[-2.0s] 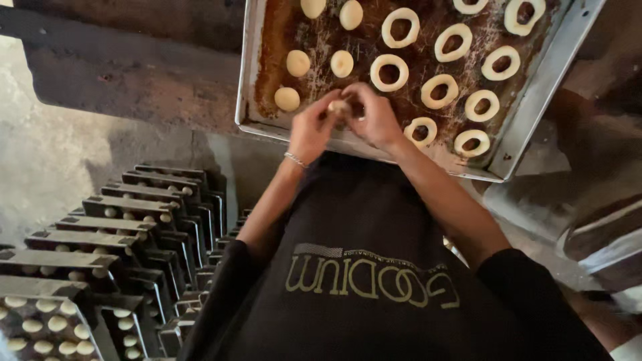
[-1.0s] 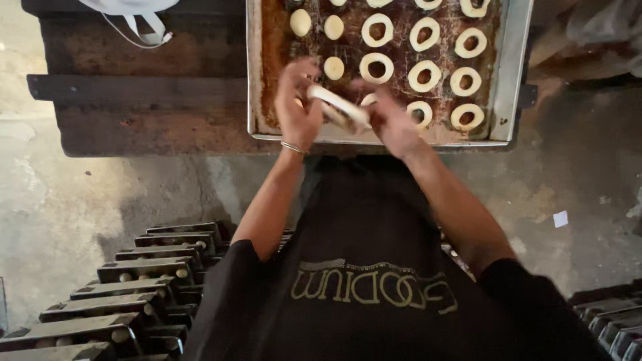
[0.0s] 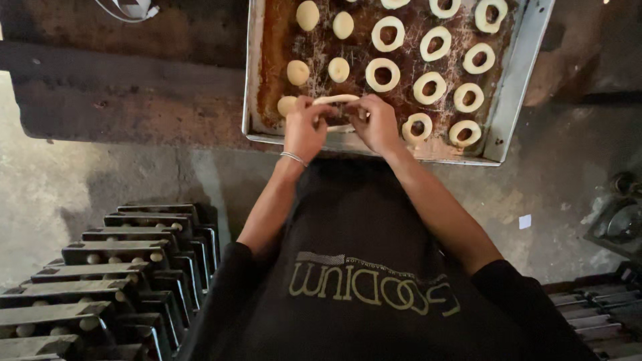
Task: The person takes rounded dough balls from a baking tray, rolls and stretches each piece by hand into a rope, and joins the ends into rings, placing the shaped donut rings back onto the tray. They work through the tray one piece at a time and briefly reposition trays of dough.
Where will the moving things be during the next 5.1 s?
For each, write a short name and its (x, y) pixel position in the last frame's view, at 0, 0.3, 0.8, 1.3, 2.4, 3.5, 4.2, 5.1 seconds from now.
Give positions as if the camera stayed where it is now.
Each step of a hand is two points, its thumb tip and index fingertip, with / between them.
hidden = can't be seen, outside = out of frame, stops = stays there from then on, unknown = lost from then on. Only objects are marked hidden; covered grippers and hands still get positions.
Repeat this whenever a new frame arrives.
dough piece: (339, 69) (339, 69) (341, 73) (360, 84) (346, 70) hidden (346, 71) (346, 71)
dough piece: (343, 25) (343, 25) (343, 25) (343, 25) (343, 25) (369, 55) (372, 98) (349, 24)
left hand: (323, 117)/(329, 100) (327, 126)/(327, 109) (335, 75)/(336, 54) (348, 78)/(346, 55) (337, 77)/(337, 46) (357, 56)/(370, 43) (346, 90)/(347, 58) (334, 49)/(342, 29)
right hand: (351, 115)/(348, 103) (346, 111)/(342, 94) (337, 85)/(344, 65) (386, 106)/(384, 79) (363, 83)/(361, 68) (364, 62)/(375, 36) (406, 93)/(399, 64) (361, 41)/(356, 19)

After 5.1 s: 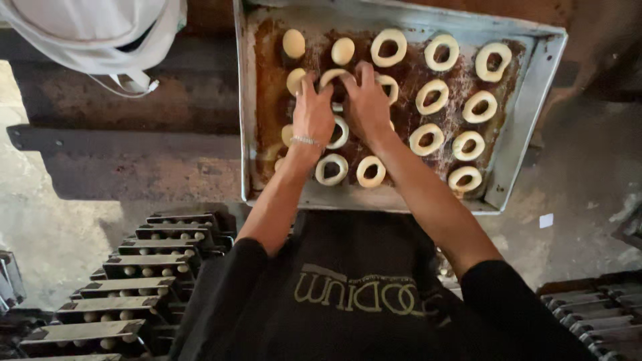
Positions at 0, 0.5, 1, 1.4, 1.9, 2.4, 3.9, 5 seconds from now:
dough piece: (343, 50) (333, 64) (379, 151) (366, 165) (347, 73) hidden (344, 45) (344, 45)
dough piece: (294, 43) (294, 43) (294, 43) (294, 43) (294, 43) (294, 43) (328, 156) (288, 42)
left hand: (324, 104)/(331, 85) (324, 81)/(323, 58) (378, 170)/(380, 145) (331, 146)/(327, 134) (336, 79)/(340, 52) (304, 65)/(300, 51) (303, 134)/(293, 111) (288, 76)/(282, 59)
right hand: (351, 96)/(344, 77) (334, 70)/(343, 54) (377, 145)/(384, 118) (405, 170)/(388, 134) (373, 79)/(378, 62) (324, 51)/(326, 31) (362, 168)/(350, 126) (305, 73)/(307, 55)

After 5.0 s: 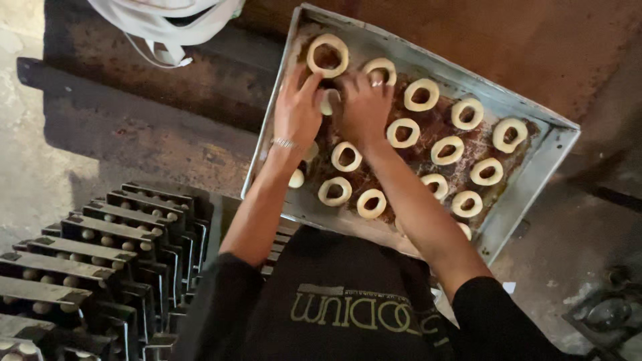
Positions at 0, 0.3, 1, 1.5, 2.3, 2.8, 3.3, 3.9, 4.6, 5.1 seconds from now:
dough piece: (328, 101) (323, 129) (330, 188) (333, 169) (318, 100) stops
dough piece: (311, 151) (311, 151) (311, 151) (311, 151) (311, 151) (316, 164) (322, 191) (327, 190) (308, 138) (303, 143)
left hand: (320, 89)/(318, 72) (315, 124)/(318, 103) (325, 180)/(325, 158) (313, 141)/(320, 116) (308, 121)/(311, 102) (310, 164)/(313, 147) (317, 181)/(312, 159) (297, 175)/(303, 149) (298, 144)/(303, 128) (287, 178)/(288, 165)
right hand: (335, 91)/(342, 74) (324, 130)/(331, 110) (338, 195)/(339, 169) (371, 181)/(361, 148) (326, 121)/(323, 102) (313, 167)/(319, 152) (334, 209)/(334, 186) (373, 194)/(372, 161) (324, 146)/(316, 126) (295, 183)/(296, 171)

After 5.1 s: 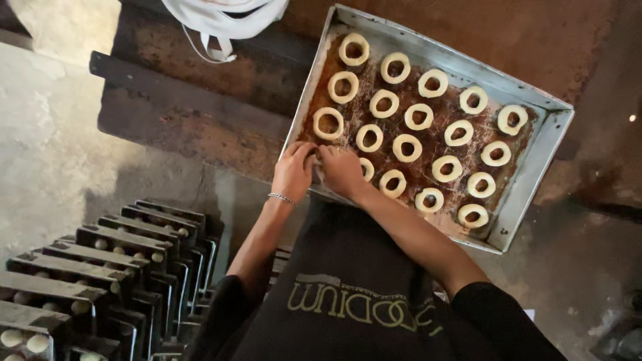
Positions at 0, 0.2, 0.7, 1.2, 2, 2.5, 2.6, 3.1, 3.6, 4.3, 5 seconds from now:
dough piece: (316, 160) (325, 153) (351, 163) (351, 163) (346, 167) (320, 150) (318, 152) (314, 161) (313, 147) stops
metal baking tray of dough balls: (28, 339) (28, 339) (28, 339) (28, 339) (28, 339) (28, 339) (28, 339) (28, 339) (28, 339) outside outside
left hand: (311, 157)/(312, 146) (319, 154)/(319, 138) (352, 170)/(356, 150) (341, 158)/(337, 140) (317, 157)/(324, 134) (312, 151)/(315, 147) (312, 151)/(312, 147) (279, 240)/(274, 234) (265, 314)/(260, 308) outside outside/(21, 360)
right hand: (316, 166)/(319, 153) (328, 160)/(332, 149) (348, 163)/(360, 144) (385, 157)/(378, 145) (399, 160)/(385, 138) (329, 161)/(326, 150) (329, 162)/(323, 148) (327, 166)/(328, 150) (318, 147)/(315, 127) (234, 250)/(228, 243) (285, 223)/(280, 214)

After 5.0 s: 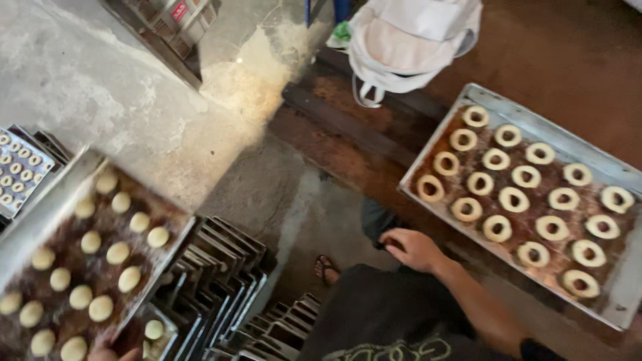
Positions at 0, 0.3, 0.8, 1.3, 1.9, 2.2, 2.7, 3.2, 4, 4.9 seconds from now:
metal baking tray of dough balls: (80, 266) (199, 185) (484, 172) (523, 195) (542, 195) stops
dough piece: hidden (120, 182) (120, 182) (120, 182) (471, 119) (470, 122) (498, 207) (537, 224) (524, 217) (501, 178)
left hand: (103, 326)/(109, 310) (213, 261)/(219, 244) (446, 242)/(443, 239) (521, 272)/(520, 285) (427, 212)/(437, 216) (427, 187)/(431, 188) (492, 208)/(491, 193) (524, 224)/(533, 208) (497, 208)/(500, 185) (455, 188)/(472, 160)
right hand: (389, 248)/(383, 241) (423, 198)/(414, 188) (634, 264)/(641, 257) outside (469, 122)/(467, 111) (461, 122)/(460, 105) (497, 212)/(497, 198) (520, 225)/(534, 201) (551, 234)/(530, 205) (559, 180)/(549, 150)

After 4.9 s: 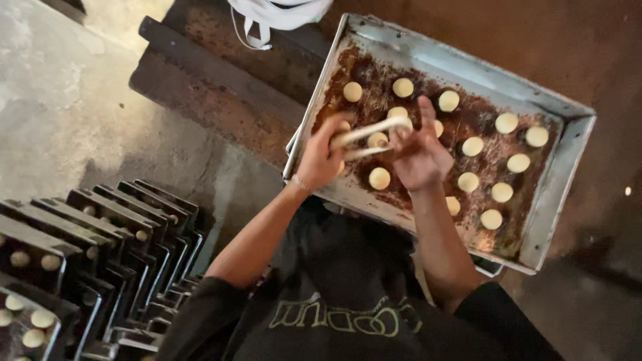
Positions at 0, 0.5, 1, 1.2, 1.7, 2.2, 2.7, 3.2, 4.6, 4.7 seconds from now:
dough piece: (371, 138) (370, 54) (361, 58) stops
dough piece: (352, 91) (352, 91) (351, 90) (344, 103) (371, 156) (369, 171) (353, 164) (349, 138) (347, 96) (347, 96)
dough piece: (343, 127) (343, 127) (343, 127) (343, 127) (343, 127) (343, 127) (343, 127) (343, 127) (344, 145) (353, 151)
left hand: (337, 147)/(349, 115) (362, 59)/(365, 55) (345, 107)/(348, 90) (333, 107)/(335, 85) (374, 164)/(374, 151) (358, 160)/(359, 143) (339, 153)/(339, 129) (333, 133)/(332, 102) (341, 151)/(343, 134) (349, 153)/(353, 140)
right hand: (428, 138)/(422, 103) (372, 69)/(369, 50) (351, 97)/(358, 82) (342, 105)/(349, 92) (370, 152)/(378, 129) (416, 185)/(401, 156) (409, 169)/(389, 138) (389, 152)/(394, 129) (345, 152)/(352, 134) (355, 158)/(362, 141)

